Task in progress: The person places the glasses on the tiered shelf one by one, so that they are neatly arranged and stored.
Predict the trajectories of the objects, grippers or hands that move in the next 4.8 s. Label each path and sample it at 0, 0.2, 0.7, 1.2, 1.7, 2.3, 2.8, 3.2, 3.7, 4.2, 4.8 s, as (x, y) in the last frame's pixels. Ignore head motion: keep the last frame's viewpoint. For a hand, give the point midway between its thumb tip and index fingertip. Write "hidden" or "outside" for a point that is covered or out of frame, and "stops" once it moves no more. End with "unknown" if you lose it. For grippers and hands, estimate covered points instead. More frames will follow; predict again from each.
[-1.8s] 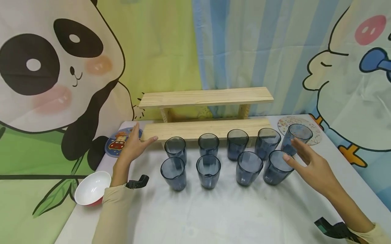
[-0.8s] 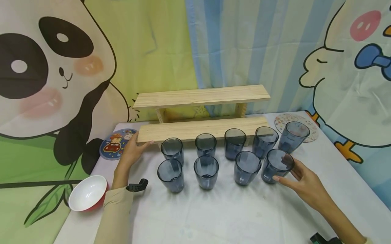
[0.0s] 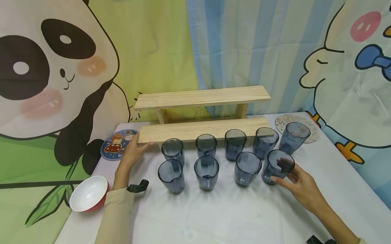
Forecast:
blue translucent glass: (277, 167) (278, 167) (280, 164) (290, 141) (288, 99) (268, 75) (260, 75) stops
right hand: (275, 169) (275, 169) (278, 166) (288, 144) (284, 105) (264, 77) (258, 76) (256, 77) (258, 75) (272, 98) (252, 163)

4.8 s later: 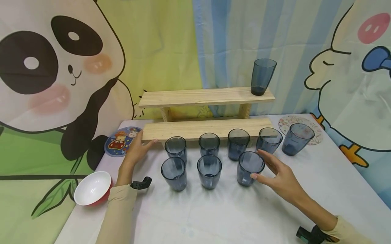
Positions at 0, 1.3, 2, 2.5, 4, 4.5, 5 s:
blue translucent glass: (250, 168) (252, 169) (261, 123) (245, 87) (236, 78) stops
right hand: (254, 163) (249, 168) (258, 125) (242, 89) (232, 75) (238, 74) (229, 111)

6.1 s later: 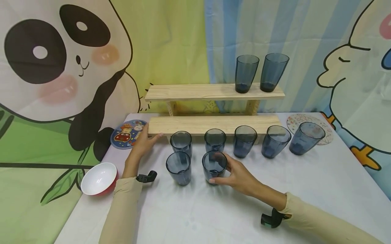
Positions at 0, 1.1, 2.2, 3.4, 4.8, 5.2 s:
blue translucent glass: (214, 167) (214, 168) (216, 110) (218, 73) stops
right hand: (209, 167) (210, 170) (213, 112) (214, 72) (211, 99) (189, 156)

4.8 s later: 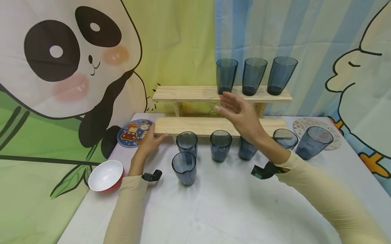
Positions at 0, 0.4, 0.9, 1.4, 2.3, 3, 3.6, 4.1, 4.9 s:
blue translucent glass: (185, 169) (185, 169) (185, 168) (184, 168) (180, 165) (172, 117) (187, 81) (194, 77) (197, 77)
right hand: (218, 101) (195, 156) (183, 167) (180, 167) (175, 165) (166, 116) (183, 80) (190, 71) (198, 73)

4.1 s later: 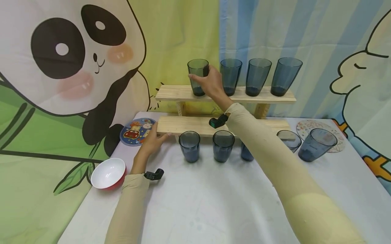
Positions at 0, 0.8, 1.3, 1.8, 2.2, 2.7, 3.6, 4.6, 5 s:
blue translucent glass: (317, 144) (317, 144) (317, 144) (317, 144) (317, 144) (317, 145) (289, 102) (177, 84) (174, 79)
right hand: (193, 71) (202, 73) (239, 88) (319, 117) (329, 133) (317, 144) (284, 103) (177, 78) (173, 73)

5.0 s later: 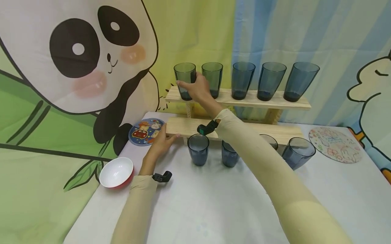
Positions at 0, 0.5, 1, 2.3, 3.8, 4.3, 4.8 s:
blue translucent glass: (298, 153) (298, 153) (298, 153) (298, 153) (298, 154) (306, 149) (311, 127)
right hand: (184, 75) (182, 72) (182, 73) (249, 111) (299, 152) (305, 146) (310, 125)

